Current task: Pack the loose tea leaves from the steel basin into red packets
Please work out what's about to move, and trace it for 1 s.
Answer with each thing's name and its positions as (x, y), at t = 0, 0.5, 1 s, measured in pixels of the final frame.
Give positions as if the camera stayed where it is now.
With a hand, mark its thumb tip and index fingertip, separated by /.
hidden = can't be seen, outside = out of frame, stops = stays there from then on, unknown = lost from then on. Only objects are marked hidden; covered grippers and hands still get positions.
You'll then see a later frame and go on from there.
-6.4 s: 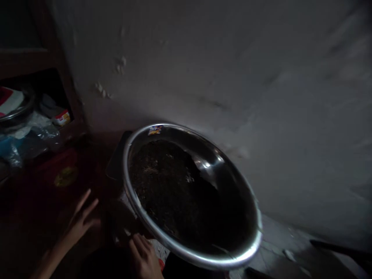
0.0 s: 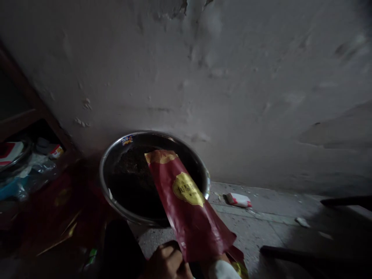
red tea packet with gold label: (187, 203) (168, 171) (144, 160)
left hand: (181, 252)/(181, 262) (158, 200)/(158, 199) (126, 167)/(129, 157)

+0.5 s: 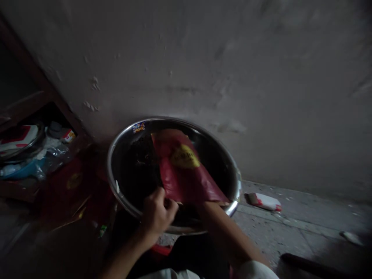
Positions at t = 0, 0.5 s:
red tea packet with gold label: (185, 169) (155, 153)
left hand: (169, 201)/(169, 201) (134, 159)/(137, 148)

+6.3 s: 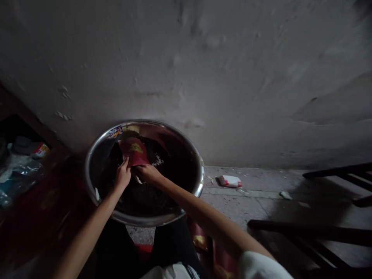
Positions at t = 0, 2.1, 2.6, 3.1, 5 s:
red tea packet with gold label: (134, 152) (140, 158) (139, 159) (135, 158) (135, 159)
left hand: (128, 166)/(130, 157) (137, 178)/(135, 167) (139, 179)/(137, 169) (130, 175)/(130, 165) (126, 194)/(130, 177)

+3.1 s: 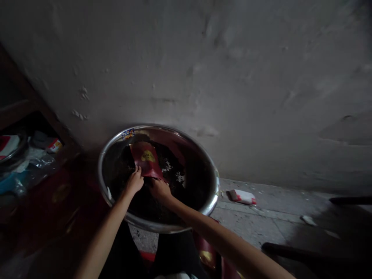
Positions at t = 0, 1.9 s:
left hand: (141, 177)/(141, 166) (134, 195)/(139, 179)
right hand: (150, 182)/(151, 181) (156, 176)/(153, 173)

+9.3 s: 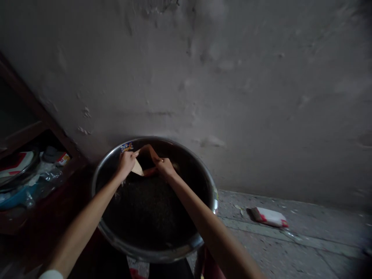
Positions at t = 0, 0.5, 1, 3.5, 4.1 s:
red tea packet with gold label: (146, 160) (145, 169) (146, 165) (146, 172) (146, 173)
left hand: (137, 154)/(136, 163) (120, 164)/(125, 162) (153, 197)/(147, 187) (166, 228)/(167, 206) (156, 217)/(157, 205)
right hand: (152, 159)/(152, 162) (160, 167)/(156, 162) (160, 165)/(157, 163) (156, 165)/(155, 170) (154, 166)/(154, 174)

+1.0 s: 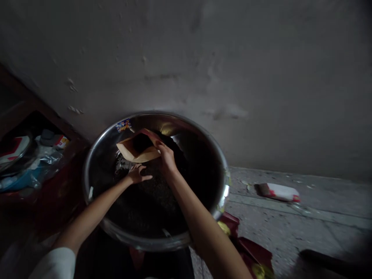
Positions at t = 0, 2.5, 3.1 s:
red tea packet with gold label: (139, 146) (139, 154) (140, 155)
left hand: (150, 177)/(145, 168) (163, 209)/(165, 187) (151, 200)/(154, 187)
right hand: (155, 145)/(152, 142) (151, 146)/(151, 151) (149, 147)/(150, 155)

